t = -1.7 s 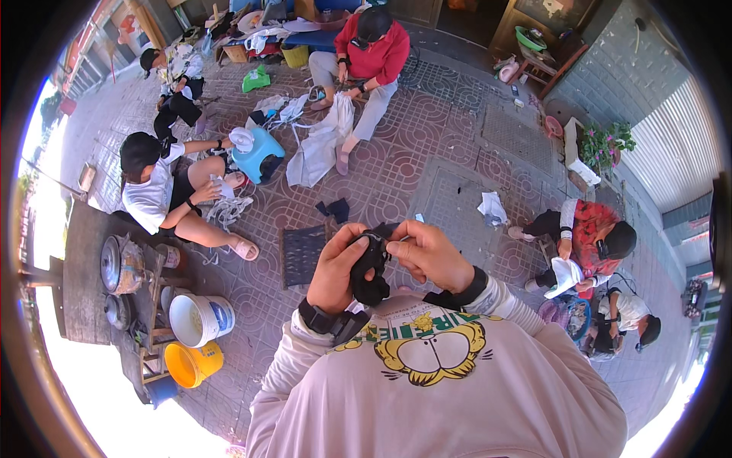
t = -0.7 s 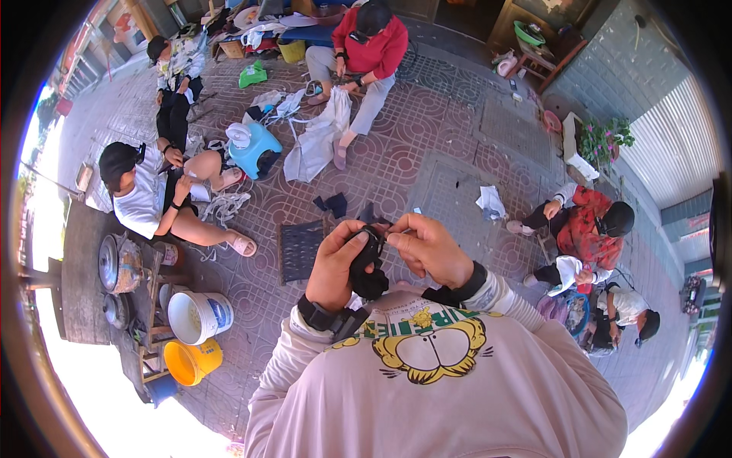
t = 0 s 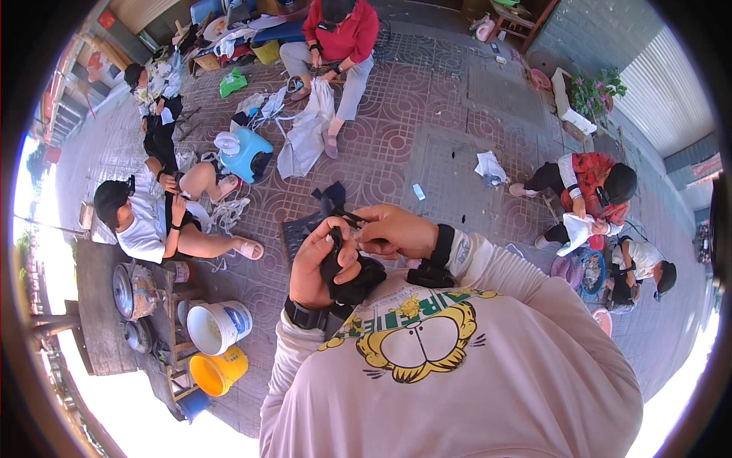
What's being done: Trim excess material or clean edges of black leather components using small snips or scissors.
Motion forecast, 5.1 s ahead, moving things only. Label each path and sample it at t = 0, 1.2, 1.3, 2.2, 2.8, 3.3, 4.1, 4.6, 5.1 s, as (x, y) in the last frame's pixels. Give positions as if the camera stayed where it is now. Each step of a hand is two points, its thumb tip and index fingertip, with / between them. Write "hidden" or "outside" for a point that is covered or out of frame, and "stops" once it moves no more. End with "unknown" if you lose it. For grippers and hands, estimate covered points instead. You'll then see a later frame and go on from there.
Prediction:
black fabric piece: (352, 278) (349, 228) (349, 231) (385, 237) (354, 219) (364, 236) (374, 251) (376, 251) (377, 260)
small black thread snips: (358, 221) (438, 178) (436, 178) (430, 181) (454, 209) (445, 198) (468, 178) (469, 178) (461, 171)
left hand: (326, 235)/(340, 232) (223, 256)/(230, 247) (231, 253)/(240, 244) (368, 217)/(370, 206) (329, 193)/(333, 187) (340, 199)/(350, 195) (378, 231)/(387, 215) (372, 221)/(383, 217) (386, 242)/(393, 237)
right hand: (360, 235)/(346, 233) (438, 187)/(429, 189) (434, 186)/(425, 189) (424, 191)/(411, 203) (442, 228)/(446, 241) (436, 205)/(428, 218) (455, 182)/(444, 192) (458, 182)/(446, 192) (448, 174)/(434, 182)

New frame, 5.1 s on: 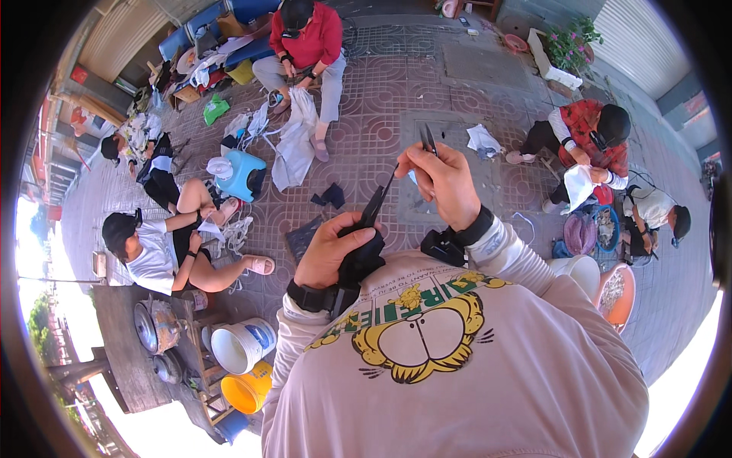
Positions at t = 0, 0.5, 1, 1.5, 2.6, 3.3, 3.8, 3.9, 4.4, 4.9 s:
black fabric piece: (361, 250) (348, 260) (345, 264) (344, 261) (351, 241) (356, 236) (365, 239) stops
small black thread snips: (429, 144) (387, 160) (368, 190) (350, 218) (353, 206) (369, 199) (377, 205) stops
left hand: (368, 231)/(376, 224) (329, 233)/(337, 230) (325, 248)/(327, 235) (322, 244)/(325, 223) (336, 217)/(342, 198) (341, 205)/(348, 197) (355, 208)/(359, 201) (357, 209)/(362, 202) (358, 208)/(364, 202) (363, 209)/(370, 205)
right hand: (416, 150)/(404, 161) (380, 165)/(368, 175) (362, 194)/(350, 209) (356, 216)/(349, 215) (359, 210)/(356, 207) (377, 204)/(373, 203) (381, 210)/(379, 207) (381, 210)/(378, 204) stops

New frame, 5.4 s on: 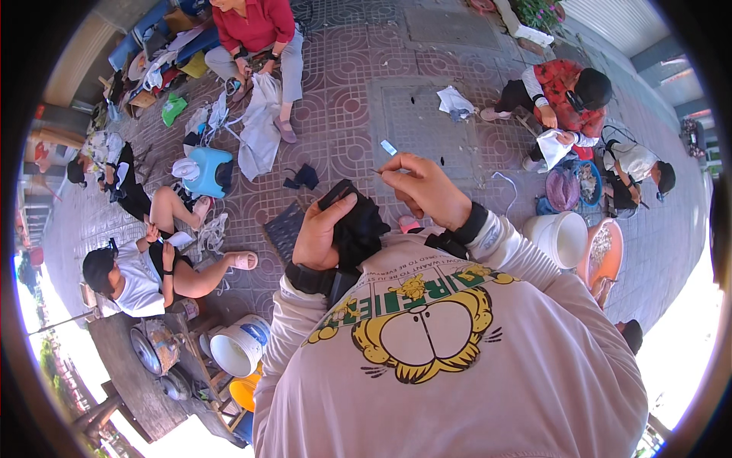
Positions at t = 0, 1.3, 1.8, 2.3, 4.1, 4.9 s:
small black thread snips: (383, 173) (369, 198) (371, 192) (379, 186) (386, 169) (372, 179)
left hand: (352, 199)/(358, 192) (355, 206)/(367, 210) (349, 202)/(361, 202) (337, 193)/(347, 191) (366, 214)/(370, 208) (351, 214)/(354, 214)
right hand: (388, 176)/(384, 179) (379, 195)/(374, 202) (379, 193)/(374, 198) (378, 194)/(373, 191) (373, 189)/(376, 193) (365, 196)/(368, 197)

